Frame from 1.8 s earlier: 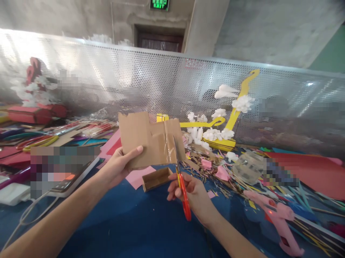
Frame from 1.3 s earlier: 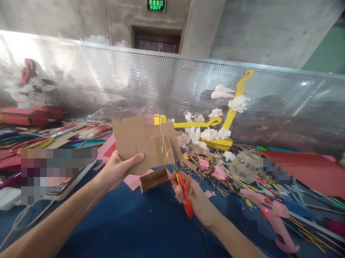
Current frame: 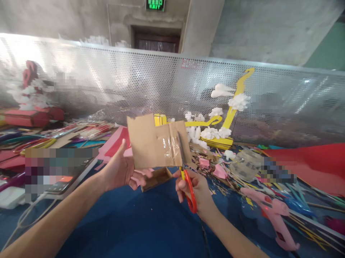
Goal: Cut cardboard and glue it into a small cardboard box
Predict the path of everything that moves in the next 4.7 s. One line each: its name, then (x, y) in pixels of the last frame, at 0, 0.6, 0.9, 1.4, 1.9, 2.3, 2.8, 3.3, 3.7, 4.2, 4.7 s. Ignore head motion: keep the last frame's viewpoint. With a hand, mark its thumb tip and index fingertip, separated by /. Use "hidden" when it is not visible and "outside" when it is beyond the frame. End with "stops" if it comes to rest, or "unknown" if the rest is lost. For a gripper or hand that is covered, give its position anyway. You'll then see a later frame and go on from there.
brown cardboard sheet: (158, 143) (130, 185) (133, 177) (137, 165) (116, 154) (135, 142) (148, 143) (149, 147) stops
red and yellow scissors: (185, 176) (188, 177) (183, 168) (189, 162) (196, 161) (192, 171) (184, 176) (182, 179) (181, 181) (180, 179) (179, 178)
left hand: (137, 144)/(154, 162) (133, 157)/(143, 150) unknown
right hand: (176, 184)/(175, 180) (179, 186)/(186, 177) (183, 173)/(183, 167) (191, 171)/(188, 165) (191, 166)/(196, 167) (187, 169)/(185, 176) (180, 175)/(180, 183) (171, 184)/(173, 182) (171, 189)/(172, 184) stops

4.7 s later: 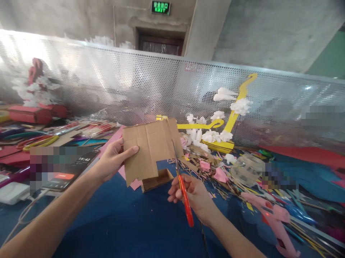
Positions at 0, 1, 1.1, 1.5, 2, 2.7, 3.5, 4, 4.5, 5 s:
brown cardboard sheet: (150, 148) (150, 149) (150, 151) (151, 151) (149, 151) (145, 150) (132, 142) (134, 154) (134, 157) (134, 157)
red and yellow scissors: (180, 180) (181, 180) (181, 180) (182, 179) (178, 182) (175, 184) (181, 181) (195, 178) (193, 177) (199, 176)
narrow cardboard strip: hidden hidden hidden hidden hidden hidden (166, 169) (166, 169) (168, 158) (170, 163)
left hand: (139, 146)/(140, 140) (141, 149)/(141, 141) (142, 150)/(143, 143) (142, 150)/(144, 144) (146, 154)/(145, 149) (144, 153)/(143, 148) (132, 141)/(125, 136) (153, 160)/(161, 161) (162, 158)/(163, 159) (162, 165)/(160, 165)
right hand: (173, 192)/(175, 186) (178, 185)/(173, 185) (180, 183)/(173, 184) (177, 179)/(171, 179) (173, 184)/(167, 180) (170, 188)/(167, 186) (176, 179)/(177, 178) (196, 171)/(197, 177) (190, 166)/(190, 180) (186, 168)/(184, 160)

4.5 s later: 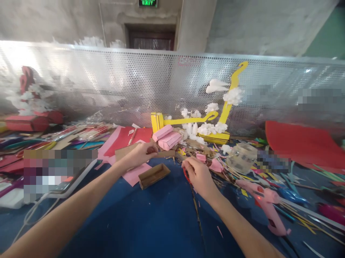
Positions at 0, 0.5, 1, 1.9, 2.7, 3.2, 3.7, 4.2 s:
narrow cardboard strip: (164, 154) (165, 158) (165, 167) (159, 175) (162, 165) (150, 166) (147, 156) (151, 157)
left hand: (157, 154)/(159, 155) (156, 161)/(155, 160) (154, 188)/(155, 166) (156, 180)/(154, 175) (157, 170)/(159, 169) (146, 156)/(141, 163) (149, 162)/(147, 160) (151, 157)/(151, 166)
right hand: (183, 159)/(185, 172) (179, 161)/(178, 154) (177, 165)/(177, 165) (172, 172)/(171, 173) (172, 168)/(174, 169) (189, 164)/(189, 165) (196, 173)/(193, 167) (179, 177)/(182, 166)

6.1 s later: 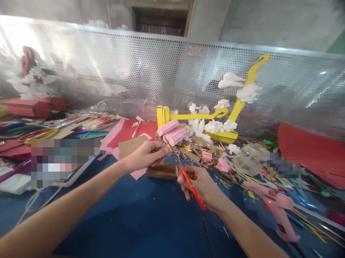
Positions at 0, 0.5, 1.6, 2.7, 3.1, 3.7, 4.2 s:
red and yellow scissors: (183, 174) (190, 164) (190, 168) (183, 172) stops
narrow cardboard strip: (168, 148) (174, 142) (162, 147) (160, 154) (160, 155) (159, 158) (159, 158)
left hand: (171, 150)/(163, 161) (175, 143)/(171, 151) (156, 147)/(155, 146) (162, 157)/(163, 161) (163, 161)/(164, 166) (162, 163)/(162, 167) (163, 166)/(166, 169)
right hand: (173, 180)/(180, 181) (180, 168)/(183, 176) (179, 170)/(185, 169) (173, 186)/(180, 172) (173, 182)/(182, 175) (172, 186)/(183, 182) (169, 190)/(181, 174)

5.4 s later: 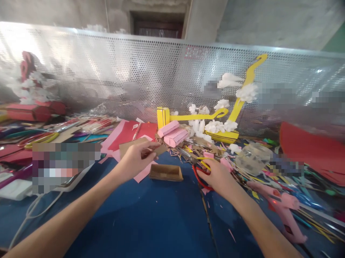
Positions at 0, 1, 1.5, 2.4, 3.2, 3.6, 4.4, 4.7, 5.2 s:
red and yellow scissors: (196, 164) (207, 173) (207, 173) (207, 173) (207, 173) (200, 174) (194, 166) (190, 169) (185, 171)
narrow cardboard strip: (159, 150) (166, 164) (165, 173) (167, 172) (168, 166) (161, 150) (159, 149) (159, 151) (163, 155)
left hand: (157, 154)/(162, 146) (159, 164)/(159, 164) (155, 184)/(158, 176) (155, 175)/(156, 175) (163, 167)/(164, 170) (165, 160)/(164, 160) (162, 151)/(158, 160) (162, 152)/(160, 160) (165, 159)/(165, 166)
right hand: (199, 169)/(198, 168) (180, 168)/(175, 168) (182, 169)/(179, 171) (183, 170)/(180, 172) (190, 162)/(187, 164) (202, 178)/(201, 176) (188, 171)/(196, 162) (183, 176)/(190, 163) (178, 181)/(185, 166)

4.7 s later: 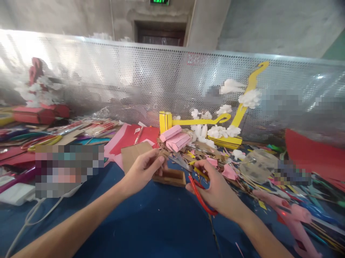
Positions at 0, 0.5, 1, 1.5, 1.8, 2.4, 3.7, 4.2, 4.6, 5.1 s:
red and yellow scissors: (194, 176) (188, 178) (188, 181) (186, 183) (197, 173) (200, 174) (210, 177) stops
narrow cardboard strip: (162, 156) (166, 161) (165, 161) (164, 163) (157, 153) (137, 177) (162, 158) (172, 179) (173, 179) (167, 178)
small open cardboard box: (170, 178) (170, 178) (170, 178) (170, 178) (170, 178) (165, 161) (170, 176) (171, 179) (171, 180) (169, 178)
left hand: (165, 157)/(163, 166) (168, 165)/(168, 173) (170, 167)/(169, 176) (168, 164)/(164, 176) (163, 160)/(157, 164) (157, 154)/(152, 166) (156, 162)/(162, 153) (166, 173)/(173, 175) (167, 174)/(173, 176) (159, 186)/(166, 173)
right hand: (186, 183)/(193, 169) (181, 188)/(188, 173) (179, 193)/(190, 182) (177, 197)/(195, 187) (187, 176)/(200, 175) (200, 177)/(202, 176) (184, 183)/(180, 168) (181, 187)/(177, 171) (181, 186)/(177, 170) (181, 181)/(181, 183)

